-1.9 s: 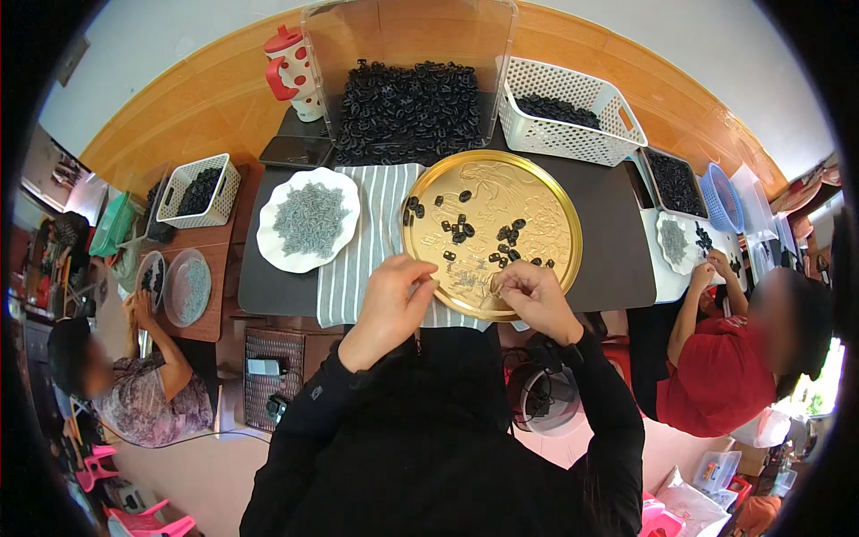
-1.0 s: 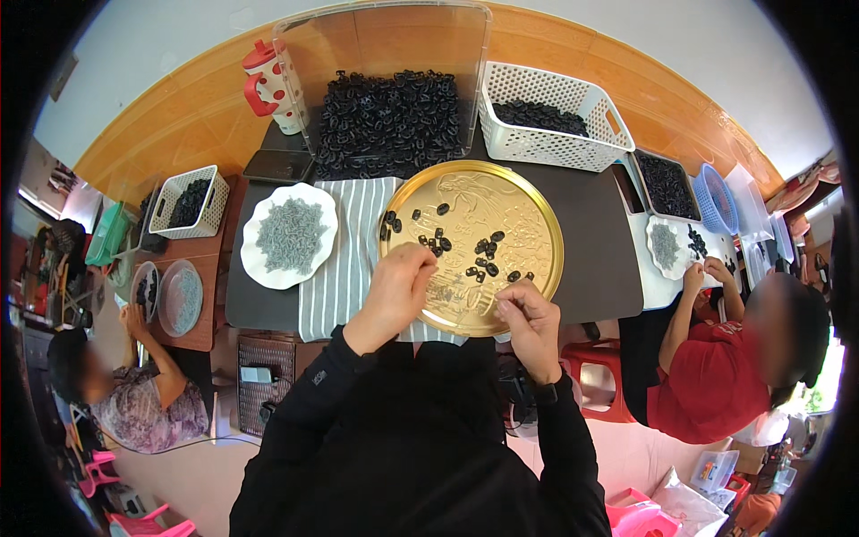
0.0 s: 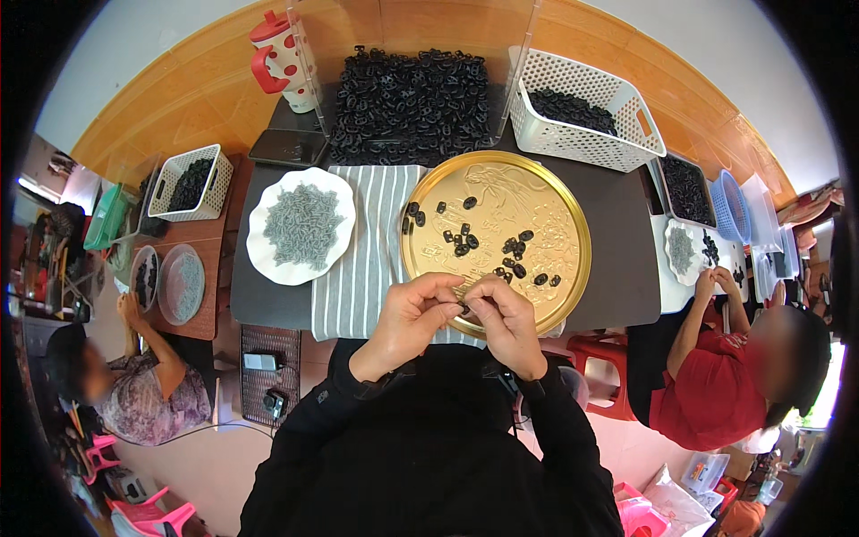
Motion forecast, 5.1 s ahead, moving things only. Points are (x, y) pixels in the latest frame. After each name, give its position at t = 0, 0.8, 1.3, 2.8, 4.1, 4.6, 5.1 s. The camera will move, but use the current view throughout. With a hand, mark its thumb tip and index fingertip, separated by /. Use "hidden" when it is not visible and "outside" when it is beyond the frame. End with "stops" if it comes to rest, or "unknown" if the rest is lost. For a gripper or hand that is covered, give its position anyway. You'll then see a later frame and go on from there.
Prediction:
black oval plastic shell: (519, 271) (519, 275) (518, 278) (465, 301) (530, 294) (473, 297) (462, 304)
left hand: (456, 311)/(463, 281) (460, 310)/(468, 295) (453, 308)/(461, 292) (457, 317)/(468, 290) (447, 311)/(453, 295) (456, 319)/(465, 295) (454, 318)/(462, 293)
right hand: (474, 300)/(471, 300) (501, 285)/(502, 281) (524, 283)/(524, 274) (480, 296)/(480, 287) (530, 298)/(539, 296) (483, 301)/(480, 294) (473, 304)/(470, 298)

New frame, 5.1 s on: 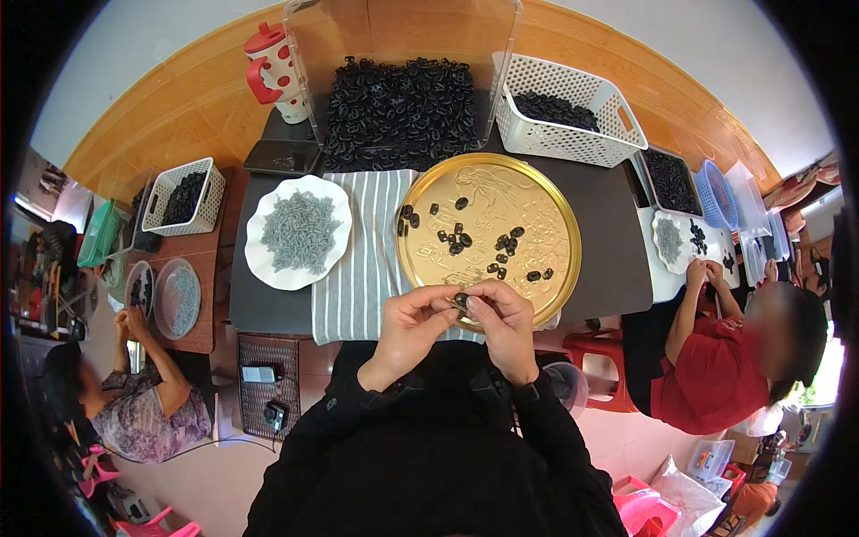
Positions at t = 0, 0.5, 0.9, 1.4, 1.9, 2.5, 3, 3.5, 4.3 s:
black oval plastic shell: (460, 299) (459, 304) (461, 306) (463, 313) (465, 311) (472, 315) hidden hidden hidden
left hand: (453, 314)/(460, 289) (452, 313)/(457, 292) (451, 316)/(456, 294) (455, 321)/(462, 302) (459, 320)/(464, 300) (464, 323)/(469, 304) (446, 303)/(452, 283) (484, 256)/(490, 236) (492, 302)/(501, 282)
right hand: (471, 300)/(467, 293) (469, 305)/(465, 299) (462, 321)/(465, 296) (464, 326)/(468, 301) (467, 323)/(472, 300) (477, 322)/(478, 307) (567, 180)/(557, 170) (413, 366)/(402, 355) (481, 283)/(487, 270)

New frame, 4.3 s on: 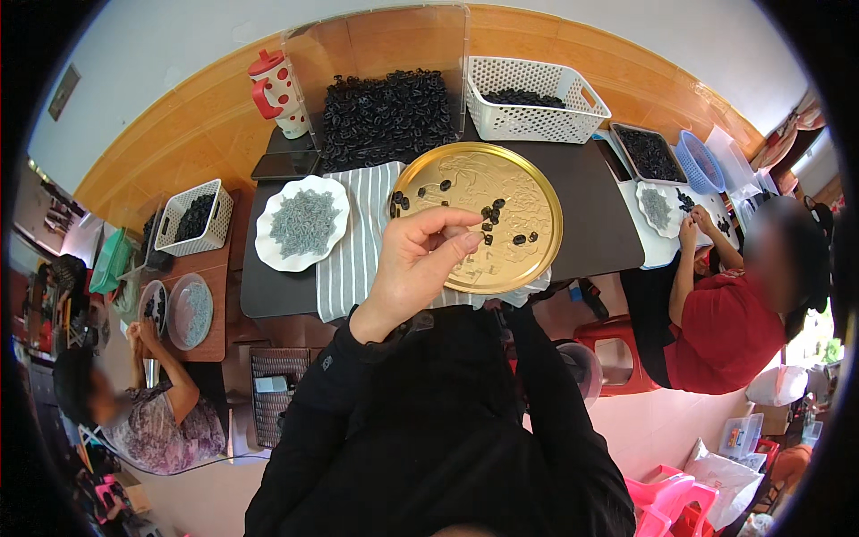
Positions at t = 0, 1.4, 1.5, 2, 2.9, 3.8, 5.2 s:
black oval plastic shell: (519, 239) (519, 239) (523, 240) (504, 254) hidden (394, 259) (394, 259)
small black plastic insert: (533, 236) (533, 236) (533, 236) (533, 236) (537, 239) (451, 279) (449, 280)
left hand: (475, 239)/(480, 221) (377, 284)/(386, 272) (380, 295)/(389, 283) (423, 294)/(432, 284) (407, 262)/(410, 253) (444, 274)/(451, 264) (438, 277)/(444, 258)
right hand: (481, 269)/(485, 257) (542, 250)/(543, 241) (535, 248)/(537, 243) (512, 264)/(513, 258) (553, 241)/(548, 234) (468, 271)/(467, 269) (459, 273)/(452, 266)

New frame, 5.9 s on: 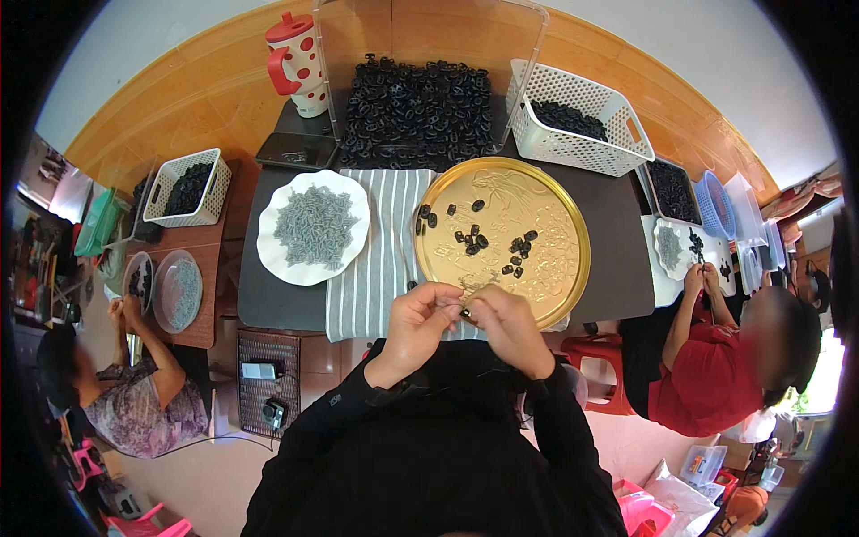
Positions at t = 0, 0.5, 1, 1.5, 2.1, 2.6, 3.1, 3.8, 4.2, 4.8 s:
small black plastic insert: (464, 313) (459, 310) (440, 308) (404, 294) (459, 311) (460, 315) (463, 315) (460, 312) (459, 311) (439, 305)
black oval plastic shell: (507, 270) (507, 270) (493, 270) (480, 270) (477, 286) (545, 289) (549, 291) (494, 289) (463, 276) (456, 275)
left hand: (456, 308)/(462, 294) (450, 308)/(458, 293) (432, 307)/(438, 291) (395, 293)/(396, 277) (452, 308)/(458, 294) stops
right hand: (476, 309)/(477, 308) (528, 282)/(525, 276) (496, 267)/(496, 259) (492, 269)/(483, 264) (486, 295)/(478, 284) (557, 288)/(555, 286) (553, 295)/(551, 283) (498, 301)/(497, 284) (508, 290)/(505, 283) (472, 276)/(464, 268)

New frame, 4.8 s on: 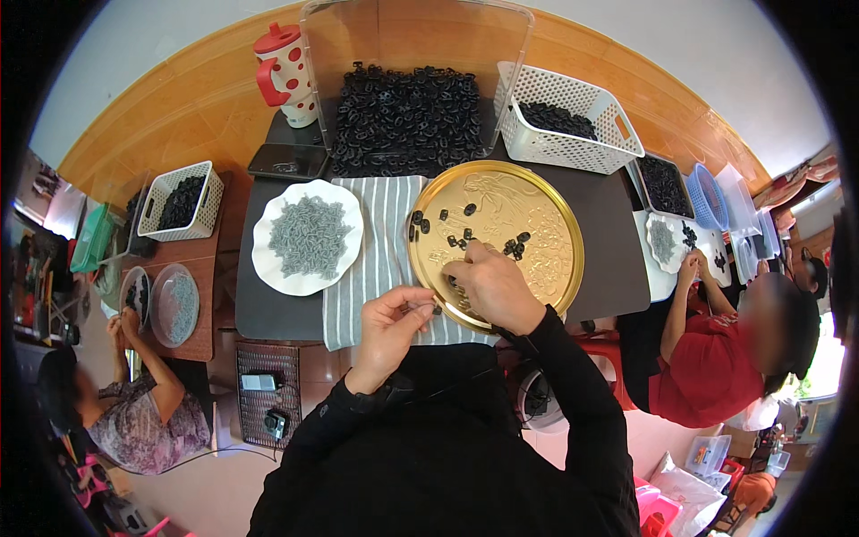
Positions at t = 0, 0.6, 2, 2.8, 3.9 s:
small black plastic insert: (436, 310) (456, 314) (458, 316) hidden hidden
black oval plastic shell: (451, 279) (461, 292) (459, 308) (460, 316) (464, 320)
left hand: (428, 308)/(433, 293) (449, 311)/(454, 293) (451, 316)/(456, 296) (450, 317)/(456, 305) (452, 327)/(460, 310)
right hand: (467, 280)/(459, 272) (472, 293)/(468, 288) (465, 318)/(463, 300) (460, 328)/(461, 305) (464, 329)/(468, 310)

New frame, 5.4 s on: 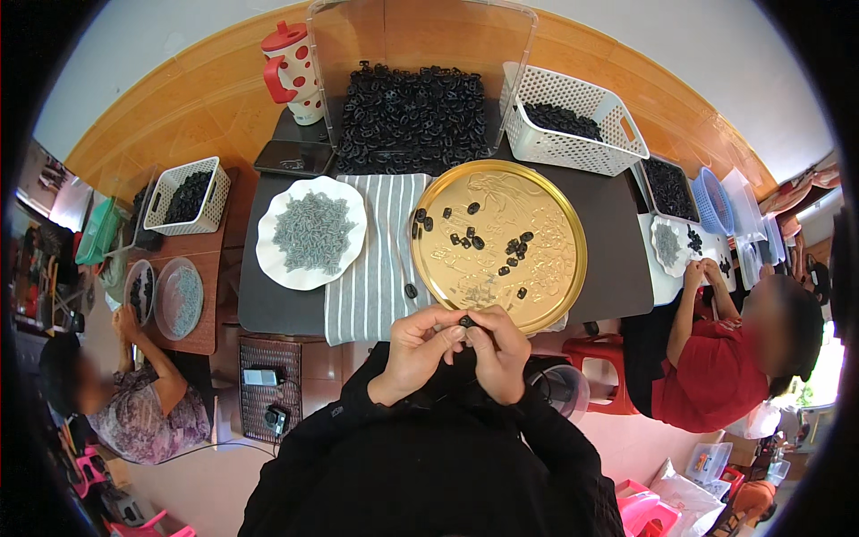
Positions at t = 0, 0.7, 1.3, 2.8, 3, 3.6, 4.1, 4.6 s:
black oval plastic shell: (411, 290) (411, 290) (407, 298) hidden hidden (447, 313) hidden hidden
left hand: (457, 331)/(464, 314) (395, 298)/(397, 286) (408, 302)/(407, 294) (471, 304)/(473, 302) (470, 304)/(471, 303) (466, 302)/(465, 304) (474, 310)/(471, 309) (472, 307)/(471, 303)
right hand: (476, 327)/(478, 315) (514, 252)/(509, 244) (459, 304)/(458, 294) (482, 303)/(479, 297) (482, 302)/(480, 292) (482, 304)/(485, 291) (486, 312)/(496, 277) (493, 309)/(496, 287)

